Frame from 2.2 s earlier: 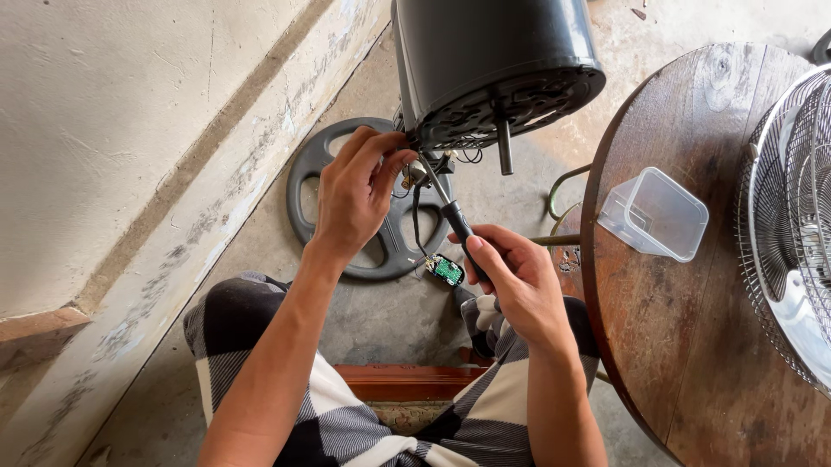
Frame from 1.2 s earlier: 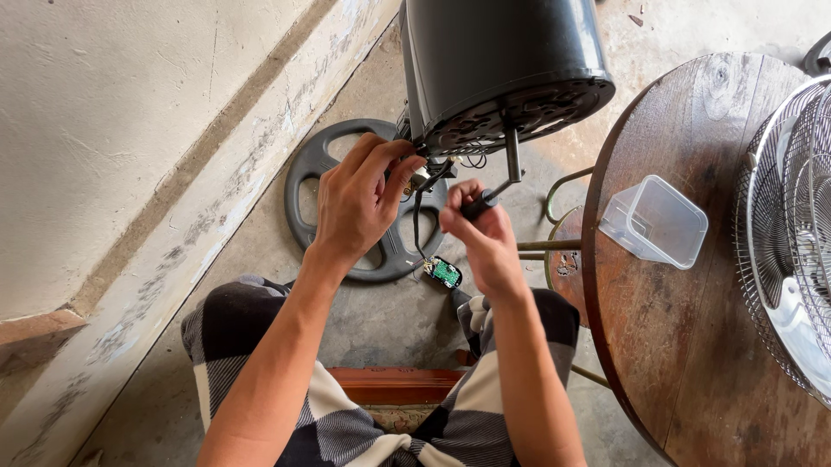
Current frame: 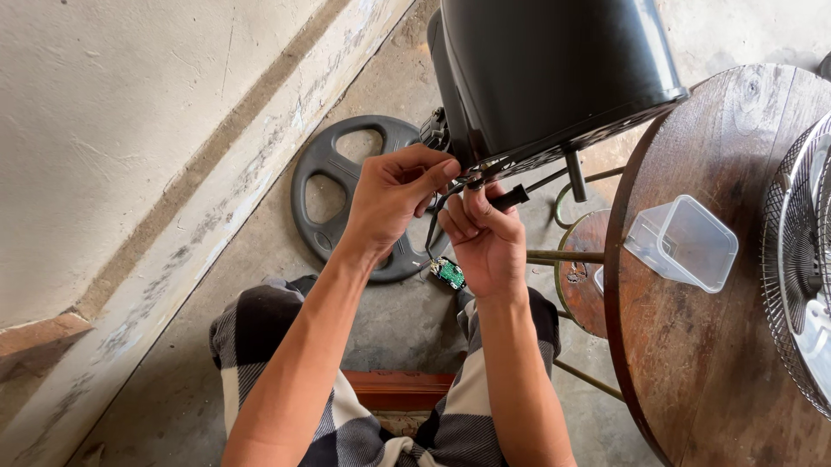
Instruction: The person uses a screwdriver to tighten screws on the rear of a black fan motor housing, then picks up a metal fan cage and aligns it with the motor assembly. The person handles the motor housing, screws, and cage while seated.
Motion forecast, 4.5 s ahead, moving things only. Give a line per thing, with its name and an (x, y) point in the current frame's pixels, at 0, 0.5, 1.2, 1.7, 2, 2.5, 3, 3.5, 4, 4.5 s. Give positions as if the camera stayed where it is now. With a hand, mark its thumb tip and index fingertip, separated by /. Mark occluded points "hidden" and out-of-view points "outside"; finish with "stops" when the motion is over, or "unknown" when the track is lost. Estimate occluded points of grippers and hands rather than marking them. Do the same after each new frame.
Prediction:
black-handled screwdriver: (518, 195) (519, 190) (520, 189) (516, 186) (514, 185) (507, 188) (531, 189) (553, 219) (554, 217) (549, 192)
left hand: (453, 165)/(457, 167) (464, 174)/(467, 174) (468, 171)/(470, 163) (470, 173)/(471, 164) (470, 174)/(470, 161) (467, 177)/(470, 166) (472, 177)/(476, 162) (482, 175)/(485, 155) stops
right hand: (479, 190)/(483, 198) (484, 189)/(493, 211) (504, 189)/(497, 208) (497, 183)/(498, 200) (501, 184)/(491, 197) (493, 188)/(484, 191) (490, 186)/(494, 193) (503, 183)/(495, 187) (509, 181)/(501, 187) (512, 180)/(514, 208)

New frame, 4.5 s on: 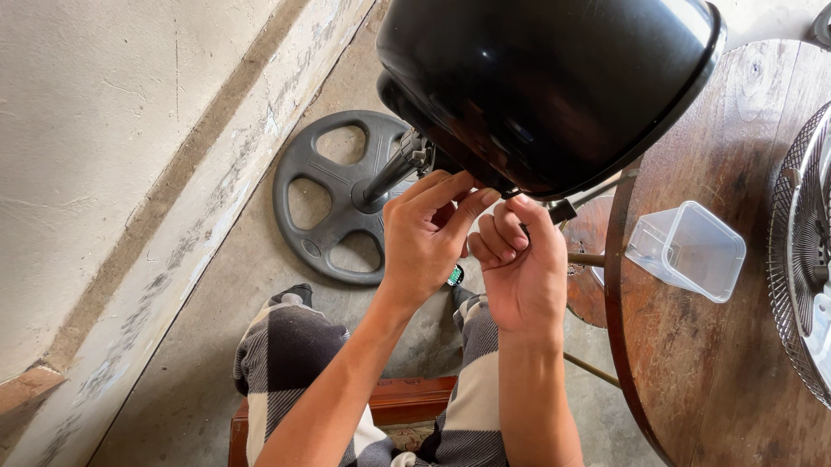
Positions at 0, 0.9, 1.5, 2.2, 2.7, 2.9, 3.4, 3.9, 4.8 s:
black-handled screwdriver: (562, 211) (527, 207) (520, 211) (526, 207) (520, 206) (524, 210) (551, 231) (539, 244) (551, 238)
black fan motor housing: (545, 78) (534, 82) (548, 86) (547, 81) (534, 80) (529, 81) (512, 84) (501, 79) (510, 81)
right hand: (520, 199)/(525, 230) (512, 197)/(514, 210) (509, 205)/(512, 215) (515, 205)/(514, 210) (499, 203)/(505, 216) (502, 203)/(509, 224) (552, 236)/(525, 239) (527, 253)/(533, 234) (536, 246)/(555, 221)

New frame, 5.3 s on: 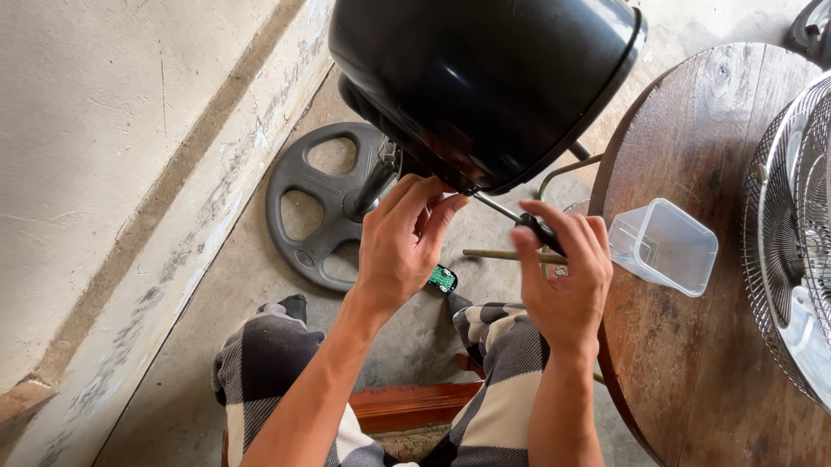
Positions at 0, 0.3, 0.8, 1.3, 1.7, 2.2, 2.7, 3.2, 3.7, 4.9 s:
left hand: (464, 200)/(455, 186) (464, 202)/(459, 187) (463, 202)/(458, 192) (462, 206)/(457, 190) (463, 207)/(457, 187) (461, 205)/(457, 189) (467, 205)/(453, 181) (462, 207)/(408, 142) (458, 205)/(420, 154) (453, 202)/(425, 157)

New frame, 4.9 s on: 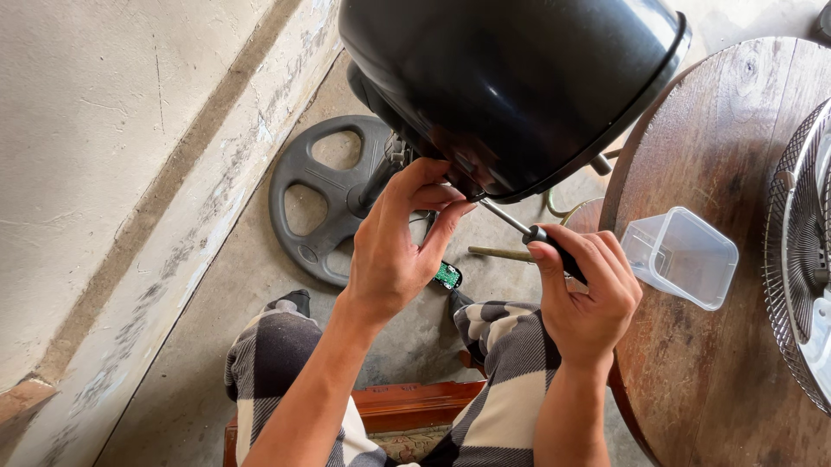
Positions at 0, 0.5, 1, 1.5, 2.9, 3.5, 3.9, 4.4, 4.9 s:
black fan motor housing: (508, 82) (501, 80) (494, 78) (495, 79) (486, 78) (484, 79) stops

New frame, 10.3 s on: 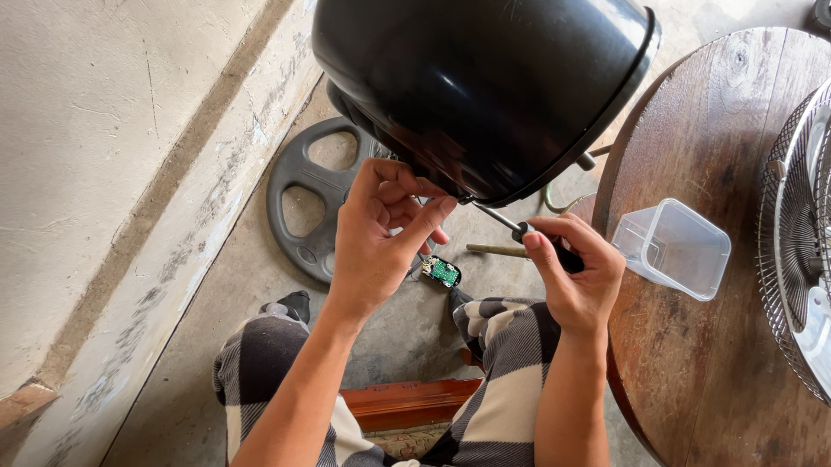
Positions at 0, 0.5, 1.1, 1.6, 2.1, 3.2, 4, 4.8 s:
black-handled screwdriver: (522, 232) (531, 225) (562, 193) (561, 194) (584, 198) (570, 193) (572, 189) (580, 315)
black fan motor housing: (480, 84) (467, 78) (455, 78) (457, 70) (483, 79) (475, 93) (479, 87) (472, 106)
left hand: (447, 203)/(417, 190) (439, 199)/(418, 183) (478, 212)/(431, 193) (454, 202)/(429, 190) (411, 205)/(372, 168) (399, 195)/(369, 137) (399, 197)/(368, 136) (393, 303)/(385, 305)
right hand: (526, 231)/(528, 227) (538, 224)/(536, 224) (565, 202)/(544, 185) (555, 199)/(545, 186) (567, 193)/(577, 159) (536, 178)/(568, 146) (531, 192)/(567, 147) (558, 321)/(586, 291)

